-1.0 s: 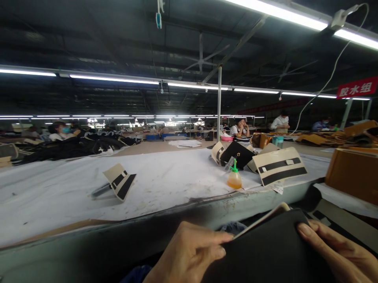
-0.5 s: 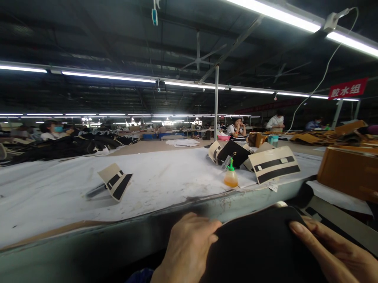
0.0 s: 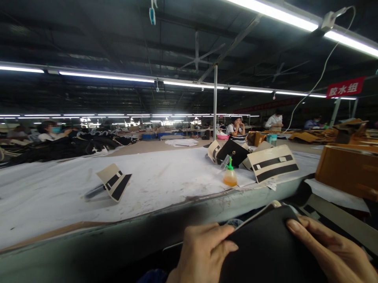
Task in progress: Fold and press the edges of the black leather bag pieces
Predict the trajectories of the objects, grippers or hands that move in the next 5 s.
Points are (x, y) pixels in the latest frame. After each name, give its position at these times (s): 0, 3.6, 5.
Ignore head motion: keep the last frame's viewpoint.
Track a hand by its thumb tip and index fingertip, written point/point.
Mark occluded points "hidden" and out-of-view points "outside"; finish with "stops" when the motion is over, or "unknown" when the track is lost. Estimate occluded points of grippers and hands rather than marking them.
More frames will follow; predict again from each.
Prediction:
black leather panel with beige backing: (267, 250) (286, 273) (277, 267)
left hand: (235, 240)/(239, 237) (290, 248)/(288, 276) unknown
right hand: (285, 216)/(280, 228) (263, 266)/(258, 275) outside/(287, 264)

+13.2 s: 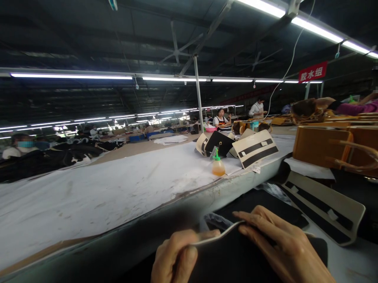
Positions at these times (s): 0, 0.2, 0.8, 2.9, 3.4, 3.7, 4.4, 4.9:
beige panel with black strips: (219, 237) (213, 227) (218, 229) (220, 214) (228, 228) (227, 230) (207, 201) hidden
black leather piece: (230, 261) (222, 258) (218, 256) (229, 258) (236, 263) (235, 265) (210, 235) (195, 217)
right hand: (244, 224)/(233, 217) (243, 222)/(233, 224) (239, 230)/(231, 234) (241, 243)/(235, 230) (240, 236)/(244, 251) (238, 244)/(240, 247) (243, 216)/(240, 193) (236, 201)/(244, 181)

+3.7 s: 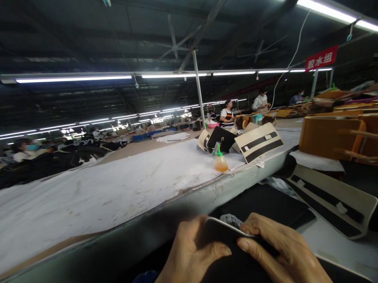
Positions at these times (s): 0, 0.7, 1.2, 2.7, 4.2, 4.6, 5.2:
beige panel with black strips: (229, 226) (208, 197) hidden (213, 180) (241, 197) stops
black leather piece: (236, 259) (211, 230) (196, 213) (207, 221) (243, 230) (241, 230) (248, 232)
left hand: (232, 244)/(223, 240) (172, 206)/(176, 213) (151, 201)/(154, 203) (143, 213)/(148, 217) (199, 233)/(207, 223) (204, 223)/(212, 208) (221, 217)/(228, 202)
right hand: (239, 239)/(242, 242) (245, 211)/(242, 188) (239, 197)/(247, 176) unknown

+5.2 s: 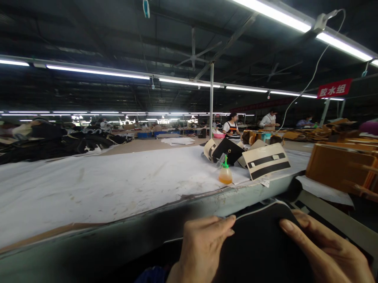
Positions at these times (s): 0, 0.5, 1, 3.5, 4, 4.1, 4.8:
beige panel with black strips: (254, 211) (261, 212) (261, 225) (225, 213) hidden hidden hidden
black leather piece: (257, 250) (260, 253) (263, 263) (230, 231) hidden hidden hidden
left hand: (231, 230)/(240, 216) (243, 227)/(255, 214) (241, 237)/(254, 229) unknown
right hand: (276, 220)/(288, 232) (272, 227)/(281, 241) (278, 226)/(287, 240) (263, 259)/(264, 248) unknown

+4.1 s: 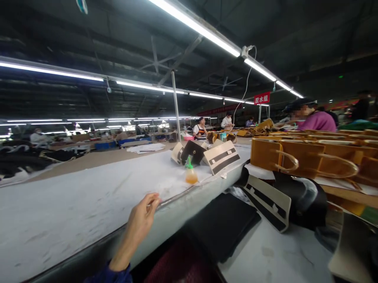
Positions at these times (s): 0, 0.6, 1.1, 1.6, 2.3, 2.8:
black leather piece: (223, 225) (223, 225) (204, 241) (192, 223) (238, 211) (227, 216)
left hand: (159, 198)/(160, 198) (198, 228)/(196, 223) (195, 223)/(196, 219) unknown

